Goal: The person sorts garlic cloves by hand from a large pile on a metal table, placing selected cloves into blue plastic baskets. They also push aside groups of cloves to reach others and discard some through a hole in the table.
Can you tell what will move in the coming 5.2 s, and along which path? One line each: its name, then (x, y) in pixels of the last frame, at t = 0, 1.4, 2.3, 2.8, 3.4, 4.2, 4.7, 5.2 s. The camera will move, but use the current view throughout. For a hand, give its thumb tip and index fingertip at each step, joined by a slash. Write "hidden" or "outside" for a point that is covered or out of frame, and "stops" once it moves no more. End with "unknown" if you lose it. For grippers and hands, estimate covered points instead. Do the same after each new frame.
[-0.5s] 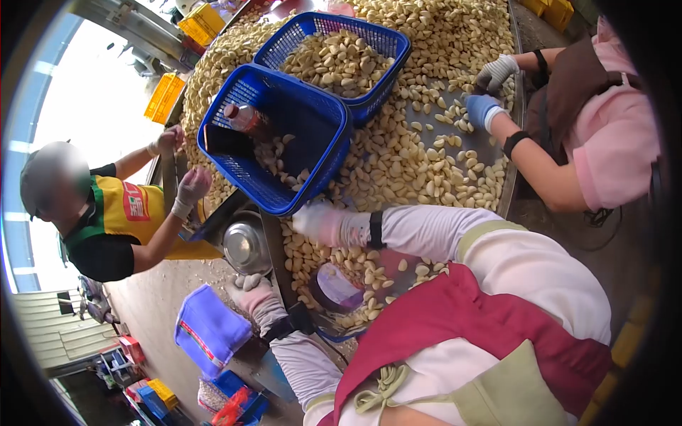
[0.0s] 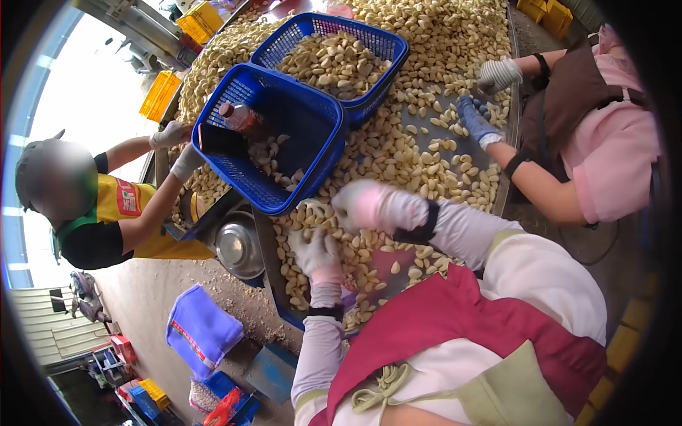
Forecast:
bunch of garlic cloves: (346, 229) (337, 301) hidden hidden hidden hidden hidden hidden
bunch of garlic cloves: hidden (418, 185) (387, 193) (359, 238) (348, 254) (373, 287) stops
pale garlic clove: hidden hidden hidden hidden hidden (332, 241) (310, 220) (255, 132)
left hand: (330, 236)/(318, 226) (328, 282)/(326, 269) (305, 242)/(293, 234) (317, 239)/(312, 227) (313, 247)/(302, 234) (330, 238)/(336, 241) (362, 238)/(359, 231) (398, 265)/(397, 261)
right hand: (342, 217)/(346, 211) (357, 296)/(329, 280) (388, 199)/(373, 189) (409, 188)/(403, 161) (344, 236)/(343, 227) (330, 245)/(345, 250) (311, 229)/(306, 217) (329, 241)/(325, 239)

